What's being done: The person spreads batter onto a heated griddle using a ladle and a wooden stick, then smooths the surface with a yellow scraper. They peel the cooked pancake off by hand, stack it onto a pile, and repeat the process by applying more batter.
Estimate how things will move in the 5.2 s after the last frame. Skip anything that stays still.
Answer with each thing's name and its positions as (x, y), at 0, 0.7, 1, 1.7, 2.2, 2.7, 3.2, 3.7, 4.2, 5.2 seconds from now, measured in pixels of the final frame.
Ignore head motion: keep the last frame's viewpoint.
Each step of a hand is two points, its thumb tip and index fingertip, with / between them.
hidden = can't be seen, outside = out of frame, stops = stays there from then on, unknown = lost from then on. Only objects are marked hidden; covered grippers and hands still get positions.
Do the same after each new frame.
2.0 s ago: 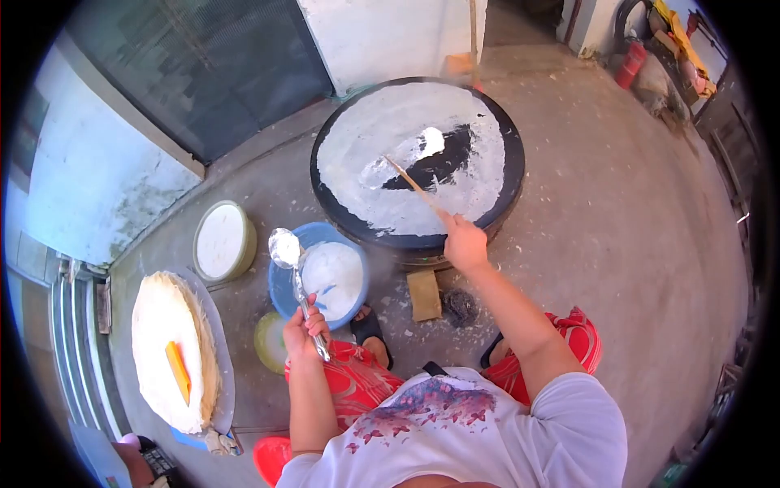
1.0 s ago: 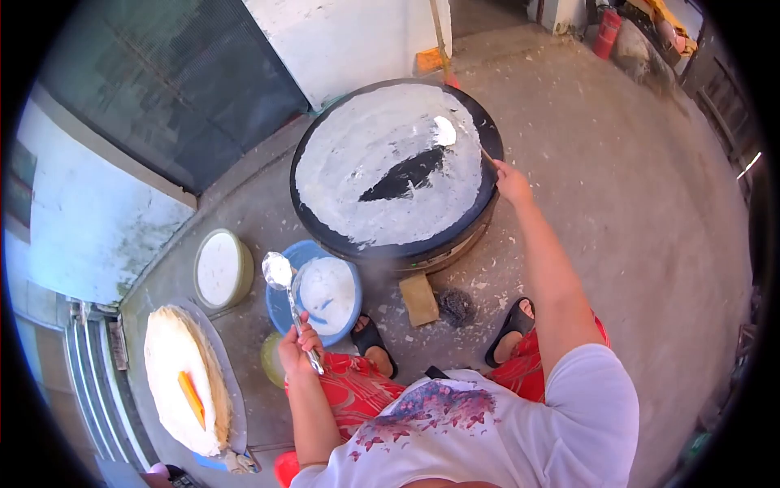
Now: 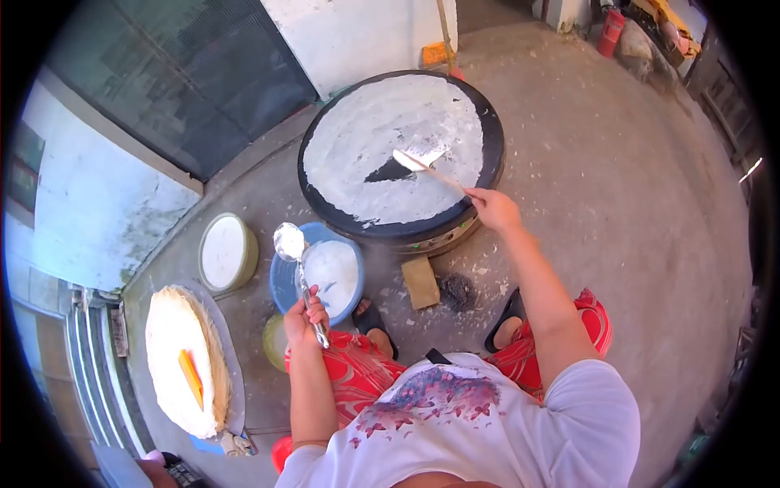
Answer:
metal ladle: (301, 276) (288, 273) (265, 273) (342, 219) (302, 210) (280, 291) (312, 301) stops
wooden spreading stick: (451, 183) (426, 209) (426, 211) (400, 225) (425, 196) (440, 234) (450, 237) (451, 242) (470, 205) (457, 201)
left hand: (301, 296)/(313, 287) (291, 305)/(299, 290) (285, 322)/(281, 309) (349, 246)/(357, 250) (294, 244)/(310, 227) (271, 305)/(286, 304) (293, 314)/(305, 316) (258, 270)/(277, 260) (336, 236)/(355, 236) (338, 231)/(357, 231)
right hand: (478, 198)/(472, 190) (447, 230)/(443, 221) (444, 229)/(441, 221) (414, 247)/(411, 236) (429, 218)/(433, 207) (446, 261)/(447, 229) (460, 258)/(459, 240) (457, 248)/(451, 234) (473, 226)/(469, 214) (459, 205)/(454, 195)

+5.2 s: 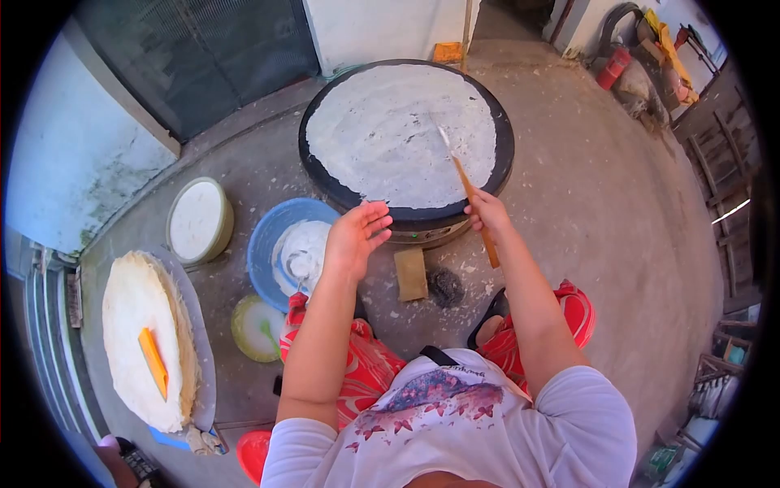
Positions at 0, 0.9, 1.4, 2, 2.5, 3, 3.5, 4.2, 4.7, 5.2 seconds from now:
wooden spreading stick: (470, 194) (456, 178) (436, 192) (425, 200) (423, 182) (419, 192) (420, 192) (293, 262) (275, 309) (274, 311)
right hand: (473, 198)/(467, 188) (461, 182)/(455, 172) (441, 194)/(434, 185) (436, 204)/(435, 190) (441, 204)/(439, 190) (446, 219)/(442, 206) (438, 213)/(435, 202) (359, 281)/(335, 256) (286, 306)/(281, 304) (298, 300)/(284, 302)

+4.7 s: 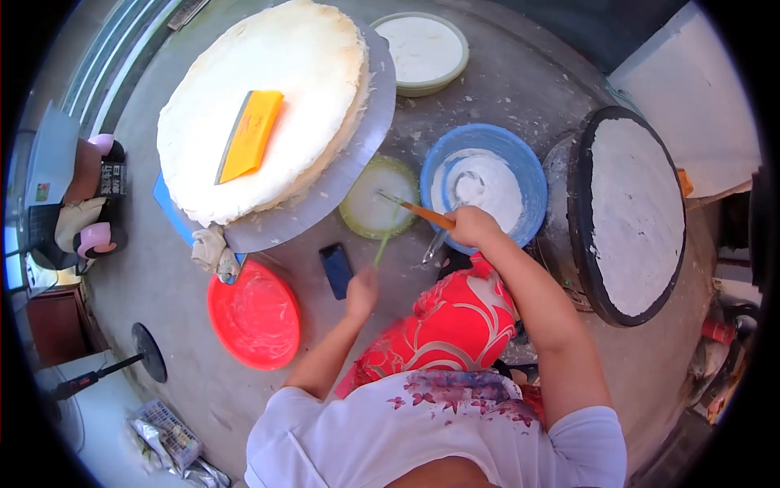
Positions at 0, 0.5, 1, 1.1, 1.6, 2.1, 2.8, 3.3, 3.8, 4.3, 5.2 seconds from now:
wooden spreading stick: (439, 220) (433, 218) (451, 219) (436, 229) (442, 230) (520, 215) (509, 211) stops
green plastic brush: (386, 238) (369, 212) (370, 215) (373, 215) (371, 212) (379, 212) (380, 225) stops
yellow scraper: (250, 135) (250, 135) (250, 135) (250, 135) (250, 135) (250, 135) (257, 123) (500, 192) (656, 311) (678, 292) (678, 159)
left hand: (373, 267)/(372, 269) (365, 243)/(365, 247) (363, 243)/(359, 239) (362, 246)/(358, 237) (367, 255)/(368, 256) (390, 249)/(384, 229) (259, 154)/(239, 162) (445, 242)/(465, 224) (540, 331)/(571, 305) (538, 308)/(542, 278) (568, 257)/(562, 234)
right hand: (456, 232)/(447, 220) (468, 237)/(449, 221) (491, 245)/(479, 232) (482, 248)/(470, 238) (468, 247)/(462, 241) (521, 258)/(529, 238) (517, 307)/(517, 298) (580, 323)/(615, 304) (658, 323)/(661, 324) (680, 298)/(691, 301) (687, 168)/(693, 155)

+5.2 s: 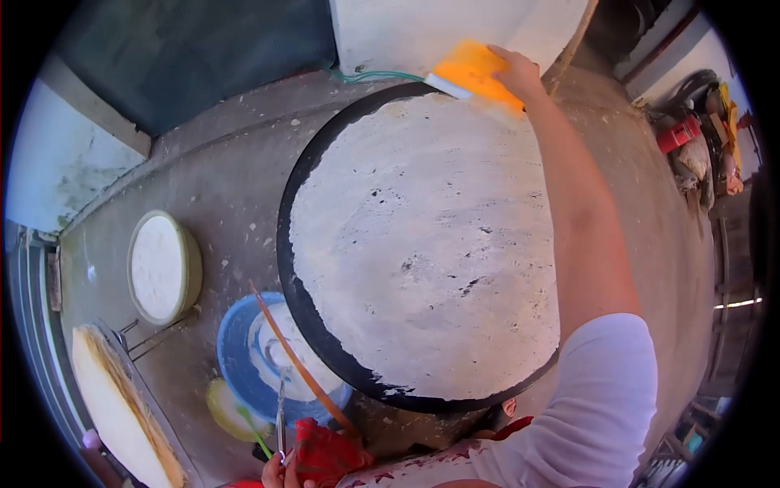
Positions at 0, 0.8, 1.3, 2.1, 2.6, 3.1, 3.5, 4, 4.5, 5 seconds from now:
yellow scraper: (475, 76) (426, 446) (613, 303) (432, 452) (356, 331) (403, 462) (407, 464) (405, 467) (398, 471) (394, 477)
large thin pancake: (433, 244) (433, 244) (433, 244) (433, 244) (433, 244) (433, 244) (461, 232) (518, 230) (478, 187) (450, 284)
left hand: (309, 481)/(291, 461) outside outside outside outside (360, 432)/(368, 423) (410, 357)/(411, 354) (488, 411)/(508, 412) (354, 334)/(351, 320) (406, 449)/(414, 440)
right hand: (497, 74)/(489, 47) (407, 473)/(405, 469) (622, 307)/(634, 296) (457, 482)/(452, 481) (388, 385)/(381, 378) outside/(426, 480) outside/(437, 485) outside/(441, 487) outside outside

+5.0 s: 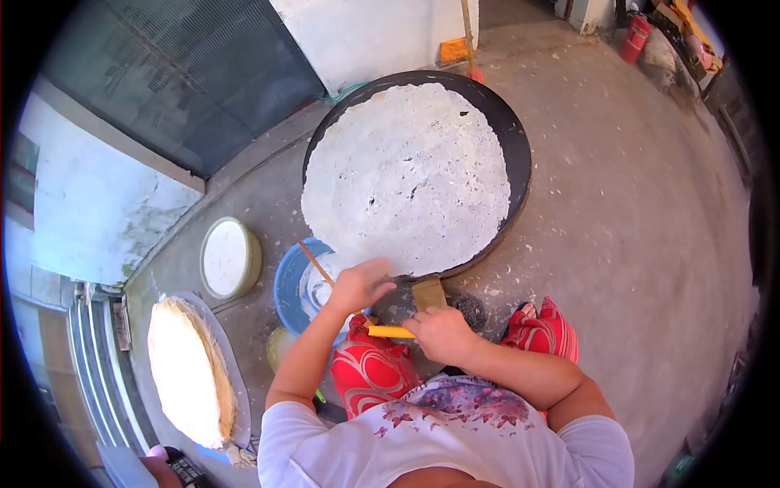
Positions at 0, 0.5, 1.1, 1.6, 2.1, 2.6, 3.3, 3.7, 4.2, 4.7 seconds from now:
yellow scraper: (392, 332) (392, 332) (394, 331) (421, 352) (468, 201) (428, 157) (429, 159) (436, 135) (459, 165) (455, 161)
large thin pancake: (406, 181) (407, 175) (374, 81) (423, 225) (397, 242) (382, 237) (373, 240) (377, 245) (382, 239) (378, 245)
left hand: (388, 285)/(391, 273) (334, 222)/(334, 228) (402, 106)/(414, 93) (404, 316)/(416, 304) (389, 337)/(393, 324) (380, 333)/(383, 318) (378, 334)/(379, 319) (375, 337)/(376, 323) stops
right hand: (423, 337)/(418, 331) (421, 336)/(417, 332) (422, 335)/(419, 330) (451, 353)/(448, 347) (478, 196)/(487, 172) (431, 150)/(449, 138) (433, 153)/(453, 143) (442, 130)/(462, 116) (464, 161)/(485, 146) (461, 152)/(480, 137)

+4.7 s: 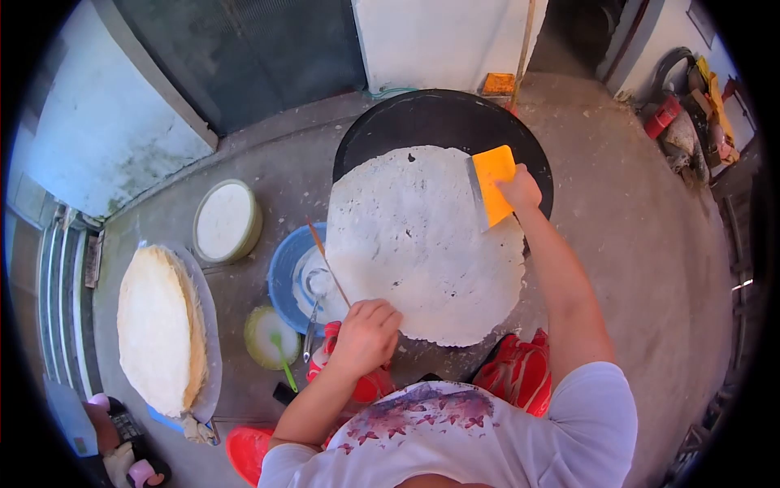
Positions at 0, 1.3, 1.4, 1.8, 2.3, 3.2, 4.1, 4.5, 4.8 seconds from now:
yellow scraper: (492, 187) (409, 300) (328, 270) (184, 374) (309, 296) (410, 287) (146, 343) (152, 391) (151, 393)
large thin pancake: (425, 244) (298, 203) (226, 189) (132, 337) (163, 327) stops
left hand: (392, 331)/(400, 318) (179, 232)/(185, 230) (113, 231)/(118, 224) (119, 422)/(108, 418) (171, 406)/(168, 397) (181, 364)/(172, 356) (158, 370)/(157, 365) (161, 408)/(160, 401) (183, 412)/(174, 407)
right hand: (501, 180)/(520, 171) (396, 238)/(407, 221) (272, 201)/(292, 173) (150, 343)/(134, 344) (279, 250)/(280, 243) (397, 264)/(393, 266) (268, 319)/(271, 311) (350, 296)/(351, 294) (369, 322)/(393, 293)

